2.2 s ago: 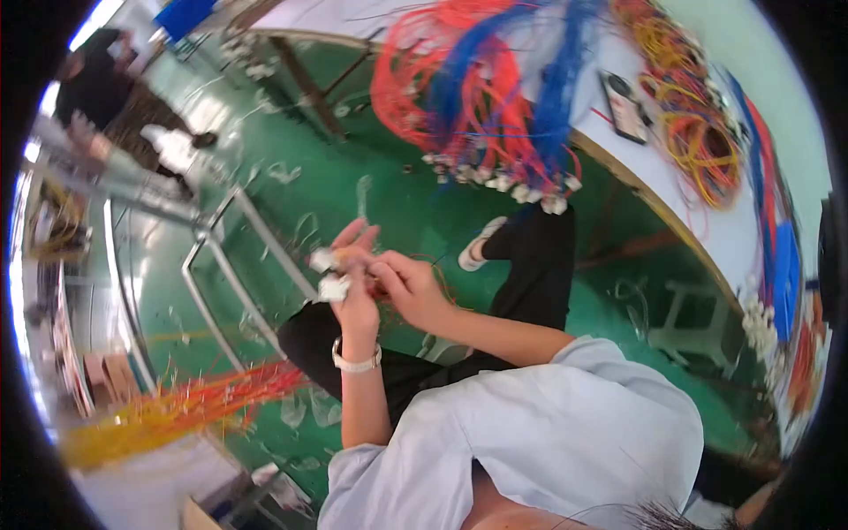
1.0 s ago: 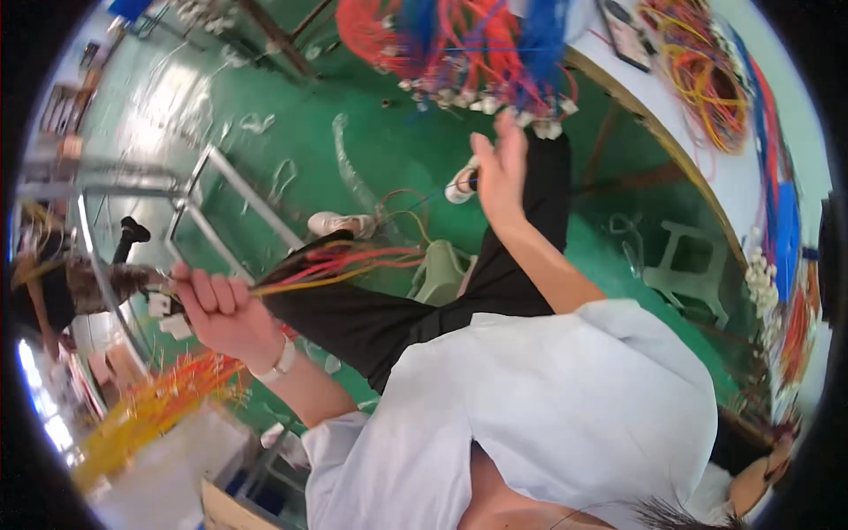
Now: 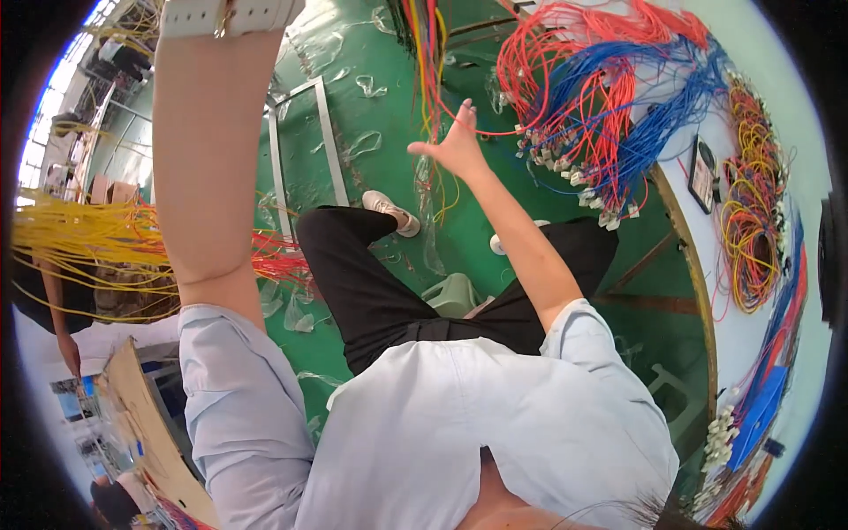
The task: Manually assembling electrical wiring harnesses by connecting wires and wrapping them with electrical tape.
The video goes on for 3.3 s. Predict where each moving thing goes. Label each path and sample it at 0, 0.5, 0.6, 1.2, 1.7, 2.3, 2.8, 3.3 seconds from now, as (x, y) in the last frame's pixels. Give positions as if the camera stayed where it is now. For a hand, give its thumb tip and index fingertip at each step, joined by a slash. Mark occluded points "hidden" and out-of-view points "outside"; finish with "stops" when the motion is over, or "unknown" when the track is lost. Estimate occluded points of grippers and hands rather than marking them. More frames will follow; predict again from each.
multicolored wire harness with white connectors: (400, 82) (413, 77) (379, 77) (271, 81) (469, 138) (366, 121) (272, 105) (256, 96)
right hand: (412, 150)/(471, 101) (508, 160)/(521, 174) (504, 153)/(508, 166) (392, 135)/(399, 137) (477, 137)/(472, 154) (457, 203)/(474, 156) (354, 219)/(372, 150) (408, 191)/(415, 206)

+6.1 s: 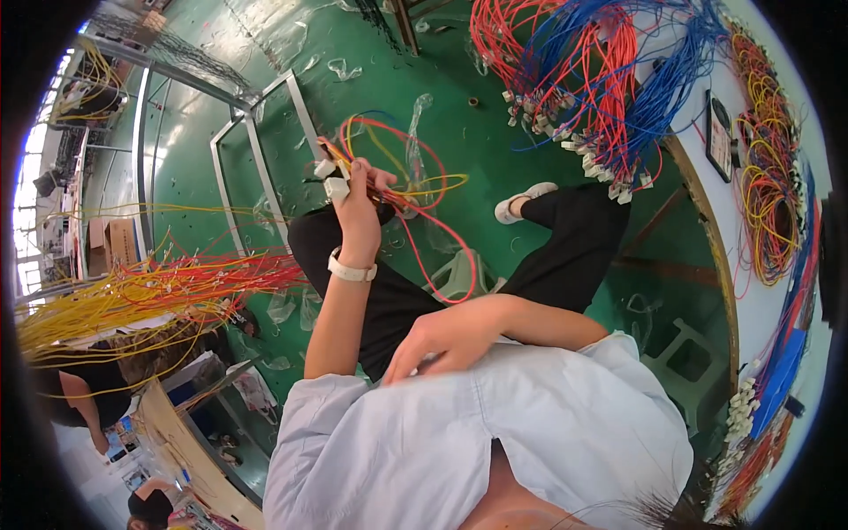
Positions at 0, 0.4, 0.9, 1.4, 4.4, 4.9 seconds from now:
multicolored wire harness with white connectors: (387, 179) (401, 191) (427, 201) (389, 198) hidden hidden
left hand: (358, 159)/(369, 165) (382, 173)/(391, 181) (418, 188)/(428, 187) (397, 210)/(405, 197) (157, 236)/(177, 238) (415, 228)/(418, 217)
right hand: (416, 325)/(419, 315) (433, 157)/(416, 163) (433, 182)/(434, 179) (418, 206)/(416, 202) (392, 195)/(365, 144) (410, 128)/(410, 143)

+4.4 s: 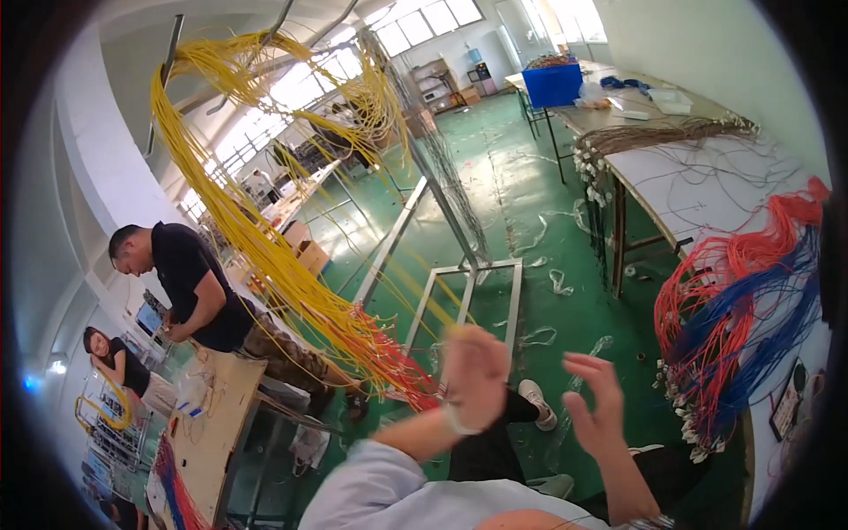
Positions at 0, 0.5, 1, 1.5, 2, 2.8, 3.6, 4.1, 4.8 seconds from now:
long yellow wire: hidden (572, 422) (531, 420) (491, 367) (601, 399) (585, 395) (578, 350) (546, 260) (487, 261)
bundle of brown wires with white connectors: (636, 135) (636, 135) (636, 135) (636, 135) (636, 135) (636, 135) (636, 135) (636, 135) (574, 104)
left hand: (469, 339)/(476, 348) (552, 429)/(558, 423) (377, 233)/(370, 233) (445, 303)/(449, 302) (584, 388)/(598, 399) (569, 414)/(570, 419) (553, 330)/(554, 319) (524, 244)/(528, 250) (485, 255)/(486, 258)
right hand: (569, 393)/(571, 366) (588, 364)/(583, 373) (597, 457)/(596, 463) (606, 445)/(611, 445) (593, 429)/(588, 425) (614, 310)/(617, 301) (573, 230)/(572, 234) (596, 196)/(616, 196) (608, 139)/(601, 143)

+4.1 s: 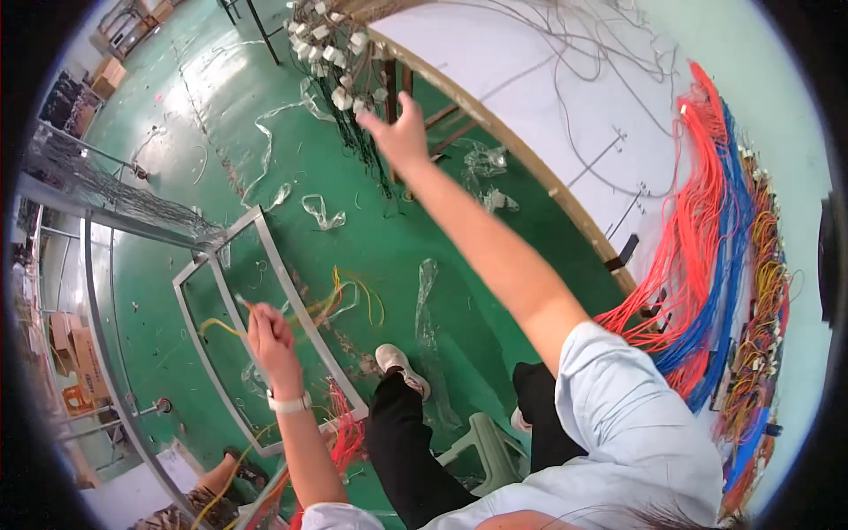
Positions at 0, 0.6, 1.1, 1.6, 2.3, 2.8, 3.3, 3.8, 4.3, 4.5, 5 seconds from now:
long yellow wire: (318, 311) (236, 378) (223, 337) (389, 350) (441, 291) outside (436, 424) (469, 369) (547, 430) (546, 442) (503, 527)
bundle of brown wires with white connectors: (329, 46) outside (537, 108) (498, 132) stops
single brown wire with white connector: hidden hidden hidden hidden (517, 250) (418, 517) (424, 392) (426, 363) (466, 398) (467, 450) (544, 481)
left hand: (262, 306)/(276, 315) (221, 359)/(228, 370) (251, 337)/(259, 352) (451, 360)/(454, 364) (525, 261)/(512, 259) outside (389, 428)/(395, 423) (415, 374)/(423, 373) (451, 440)/(435, 409) (466, 475)/(453, 446) outside/(489, 515)
right hand: (359, 117)/(398, 95) outside (608, 120)/(596, 132) (461, 347)/(456, 341) (554, 470)/(540, 471) (474, 473)/(473, 469) (456, 487)/(457, 485) (453, 442)/(452, 439) (535, 452)/(523, 443) (521, 498)/(516, 488) (523, 519)/(521, 517)

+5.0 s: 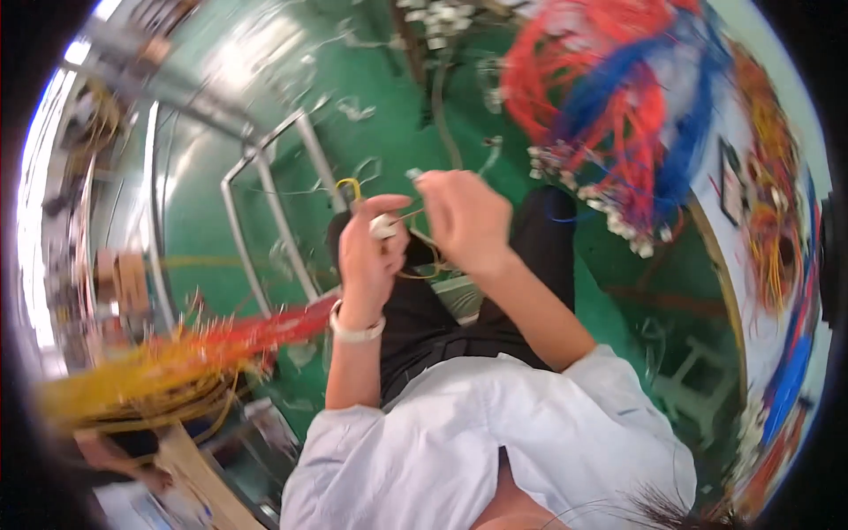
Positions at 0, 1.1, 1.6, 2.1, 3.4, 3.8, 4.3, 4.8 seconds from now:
long yellow wire: (411, 219) (376, 183) (309, 194) (367, 170) (418, 214) (505, 177) (463, 220) (475, 195)
single brown wire with white connector: (444, 132) (446, 163) (454, 169) (471, 164) hidden hidden (371, 250) hidden
left hand: (366, 202)/(397, 201) (383, 205)/(393, 210) (371, 231)/(375, 217) (381, 240)/(393, 225) (413, 222)/(380, 174) (415, 209)/(430, 213) (444, 204)/(461, 200) (424, 226)/(415, 240)
right hand: (426, 189)/(422, 181) (412, 236)/(422, 241) (421, 235)/(433, 269) (417, 246)/(403, 259) (431, 198)/(430, 195) (445, 220)/(448, 220) (450, 222)/(461, 227) (505, 172)/(514, 181)

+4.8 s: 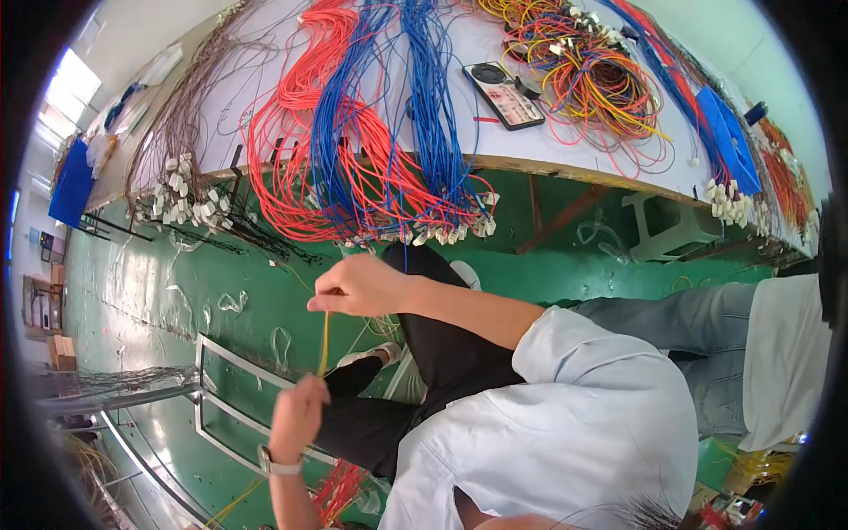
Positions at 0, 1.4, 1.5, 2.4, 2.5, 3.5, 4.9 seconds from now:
long yellow wire: (325, 338) (295, 349) (294, 351) (347, 366) (347, 366) (335, 336) (372, 414)
strip of black tape: hidden (356, 364) (355, 363) (354, 387) (354, 387) (351, 375) hidden
left hand: (318, 385)/(323, 397) (320, 377)/(322, 359) (319, 378)/(321, 360) (341, 400)/(348, 419) (341, 400)/(349, 420) (353, 387)/(361, 389) (350, 451)/(346, 456)
right hand: (322, 310)/(336, 304) (354, 351)/(343, 353) (355, 351)/(343, 352) (341, 375)/(340, 388) (343, 374)/(340, 387) (338, 365)/(314, 339) (546, 61)/(555, 53)

